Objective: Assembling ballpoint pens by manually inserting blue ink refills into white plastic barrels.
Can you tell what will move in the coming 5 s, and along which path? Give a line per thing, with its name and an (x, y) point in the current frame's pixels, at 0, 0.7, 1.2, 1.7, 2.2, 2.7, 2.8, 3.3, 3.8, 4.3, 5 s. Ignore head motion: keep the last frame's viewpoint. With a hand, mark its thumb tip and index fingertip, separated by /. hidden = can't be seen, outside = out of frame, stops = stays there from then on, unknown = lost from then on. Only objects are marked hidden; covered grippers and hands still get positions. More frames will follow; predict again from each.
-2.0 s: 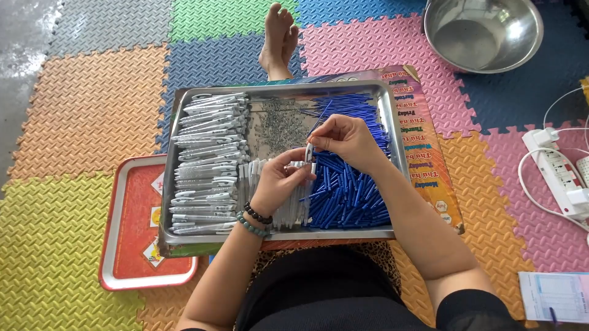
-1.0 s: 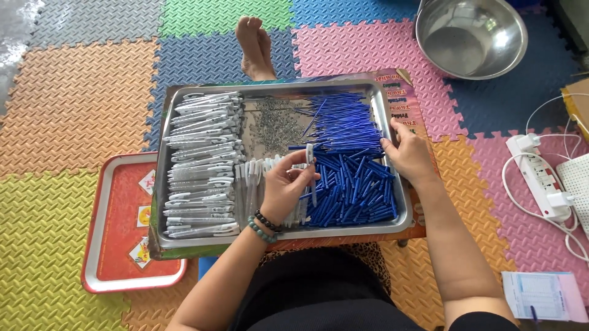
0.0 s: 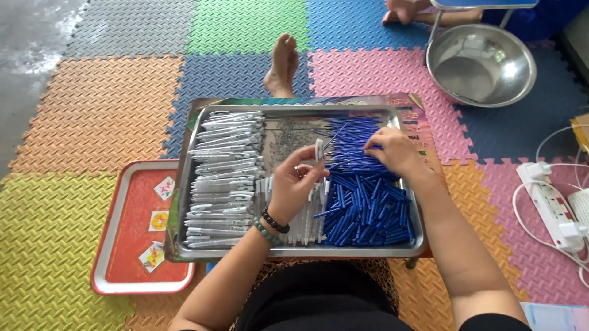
white pen barrel: (319, 158) (319, 167) (331, 173) (330, 173) (330, 174) (346, 182) (347, 183) (333, 175) (318, 176) (314, 170) (320, 173)
thin blue ink refill: hidden (349, 132) (353, 146) (353, 144) hidden hidden hidden hidden hidden hidden hidden
left hand: (321, 164)/(317, 148) (319, 176)/(319, 150) (328, 184)/(334, 159) (327, 183)/(334, 158) (325, 185)/(329, 155) (341, 193)/(348, 160) (342, 194)/(350, 162) (335, 189)/(331, 151) (316, 180)/(316, 148) (314, 173)/(312, 148) (321, 179)/(318, 157)
right hand: (366, 153)/(367, 149) (378, 117)/(377, 114) (370, 129)/(367, 127) (367, 124)/(363, 122) (320, 125)/(301, 113) (210, 240)/(219, 250) (218, 236)/(222, 249) (238, 185)/(236, 180) (383, 174)/(383, 171) (363, 186)/(371, 188) (347, 146)/(345, 131)

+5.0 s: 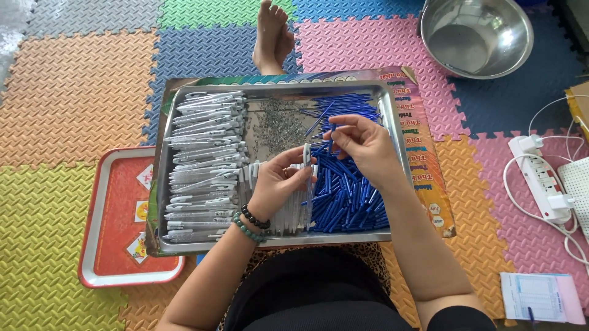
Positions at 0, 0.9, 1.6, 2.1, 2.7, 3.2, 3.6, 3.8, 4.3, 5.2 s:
white pen barrel: (306, 162) (309, 157) (311, 155) (318, 152) (319, 152) (294, 146) (44, 170) (117, 224) hidden hidden
blue pen plunger: (332, 135) (326, 140) (322, 141) (332, 137) (332, 136) (289, 114) (2, 148) hidden hidden hidden
left hand: (308, 168)/(304, 146) (308, 167)/(309, 148) (308, 164)/(310, 150) (307, 166)/(310, 155) (308, 167)/(312, 157) (291, 152)/(291, 135) (70, 185)/(32, 165) (122, 231)/(119, 226) (121, 239)/(109, 227) (277, 188)/(270, 170)
right hand: (333, 134)/(331, 117) (332, 132)/(333, 123) (331, 136)/(326, 134) (340, 132)/(333, 131) (338, 133)/(333, 131) (356, 146)/(351, 134) (387, 149)/(386, 141) (390, 147)/(388, 141) (379, 148)/(377, 141) (296, 153)/(298, 151)

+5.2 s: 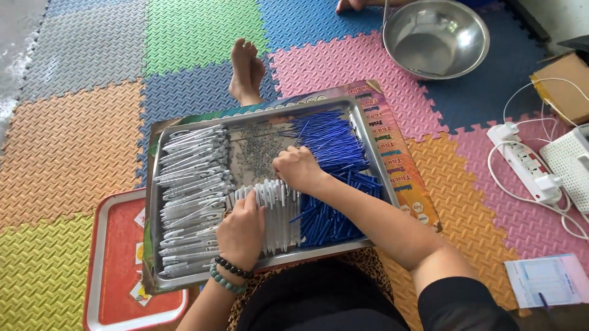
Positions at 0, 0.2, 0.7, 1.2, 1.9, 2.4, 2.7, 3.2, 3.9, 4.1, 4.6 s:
white pen barrel: hidden hidden (272, 172) (291, 180) (292, 182) (287, 181) (287, 181) (291, 181) (297, 185) (297, 187) (283, 186)
small metal spring: hidden hidden (285, 154) (290, 155) (290, 165) hidden hidden hidden hidden hidden hidden
left hand: (262, 209)/(253, 193) (260, 210)/(253, 192) (272, 178)/(271, 161) (294, 186)/(289, 165) (294, 190)/(290, 168) (290, 186)/(282, 159) (289, 186)/(284, 159) (292, 189)/(288, 163) (294, 193)/(296, 170) (296, 195)/(297, 171) (283, 187)/(274, 154)
right hand: (279, 173)/(280, 171) (281, 168)/(282, 166) (291, 155)/(286, 148) (294, 153)/(295, 144) (295, 164)/(295, 158) (326, 144)/(326, 142) (332, 157)/(333, 156) (329, 149)/(330, 149) (312, 154)/(307, 152) (306, 162)/(298, 161) (319, 166)/(319, 162)

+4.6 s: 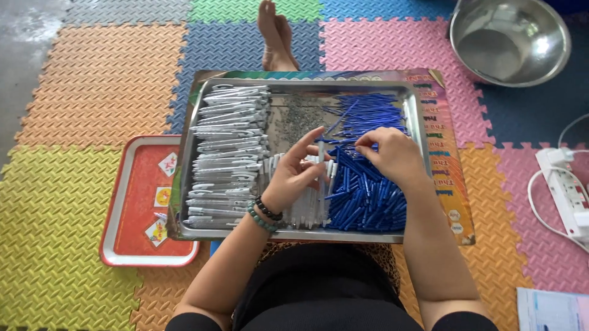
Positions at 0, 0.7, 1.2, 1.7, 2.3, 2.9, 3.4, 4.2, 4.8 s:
white pen barrel: (321, 164) (321, 160) (329, 160) (334, 164) (305, 169) (312, 151) (315, 153) (324, 157) (331, 161)
thin blue ink refill: hidden hidden hidden (353, 133) (357, 130) (376, 122) (371, 129) (362, 139) (350, 126)
blue pen plunger: hidden (333, 142) (337, 140) (370, 116) (399, 105) (390, 99) (342, 123) (362, 110) (375, 91)
left hand: (321, 164)/(319, 128) (321, 164)/(320, 131) (328, 169)/(325, 131) (334, 173)/(336, 142) (310, 147)/(314, 140) (312, 151)/(309, 127) (316, 157)/(311, 130) (325, 164)/(324, 139) (328, 170)/(332, 146)
right hand: (360, 150)/(362, 147) (340, 150)/(341, 147) (335, 141)/(331, 144) (377, 105)/(373, 111) (406, 97)/(397, 103) (388, 94)/(379, 103) (332, 130)/(334, 129) (359, 118)/(349, 110) (369, 93)/(362, 91)

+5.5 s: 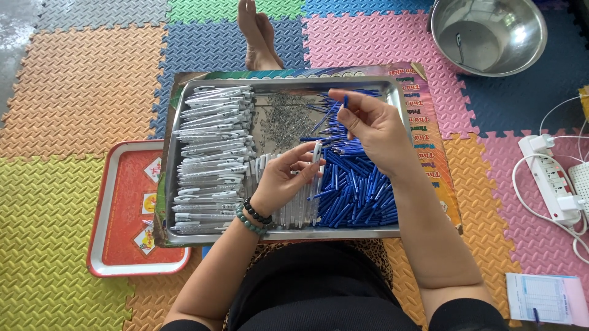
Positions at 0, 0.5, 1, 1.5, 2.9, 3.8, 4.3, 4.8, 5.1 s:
white pen barrel: (316, 157) (314, 155) (312, 153) (316, 155) (317, 151) (318, 148) (319, 148) (305, 140) (87, 164)
blue pen plunger: (346, 103) (331, 120) (318, 136) (323, 139) (323, 136) (329, 126) (330, 126) (315, 118) (47, 135)
left hand: (316, 167)/(316, 141) (314, 164)/(314, 139) (312, 161)/(313, 138) (314, 164)/(317, 142) (314, 162)/(316, 142) (314, 167)/(319, 156) (315, 169)/(321, 158) (301, 163)/(304, 145) (102, 173)/(86, 163)
right hand: (342, 112)/(335, 94) (331, 118)/(332, 101) (328, 132)/(322, 133) (326, 140)/(330, 125) (327, 128)/(325, 126) (333, 123)/(330, 124) (333, 123)/(331, 128) (338, 114)/(331, 118) (330, 138)/(329, 134)

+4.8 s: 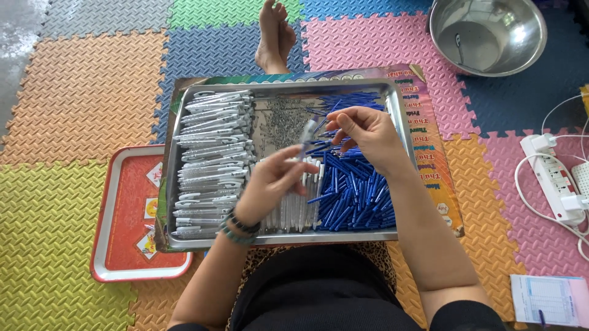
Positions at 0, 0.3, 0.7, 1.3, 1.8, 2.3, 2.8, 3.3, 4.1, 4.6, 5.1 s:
white pen barrel: (306, 141) (89, 165) (143, 249) (147, 243) hidden hidden hidden hidden hidden hidden hidden
white pen barrel: hidden hidden hidden hidden (287, 164) (305, 168) (305, 173) (304, 174) (302, 177) (304, 178) (301, 182)
blue pen plunger: (316, 119) (50, 136) hidden hidden hidden hidden hidden hidden hidden hidden hidden
small metal spring: hidden hidden hidden hidden (310, 126) (305, 145) hidden hidden hidden hidden hidden
left hand: (302, 163)/(305, 146) (104, 174)/(88, 164) (148, 241)/(136, 247) (250, 178)/(248, 172) (284, 182)/(284, 162) (305, 188)/(303, 167) (299, 191)/(297, 171) (297, 193)/(293, 174) (300, 195)/(299, 177) stops
right hand: (338, 114)/(332, 118) (330, 138)/(329, 134) (314, 135)/(315, 133) (300, 140)/(309, 142) (313, 132)/(310, 118) (309, 149)/(307, 136) (334, 122)/(331, 121) (332, 136)/(337, 136) (320, 136)/(317, 135) (313, 146)/(314, 143) (314, 122)/(305, 110)

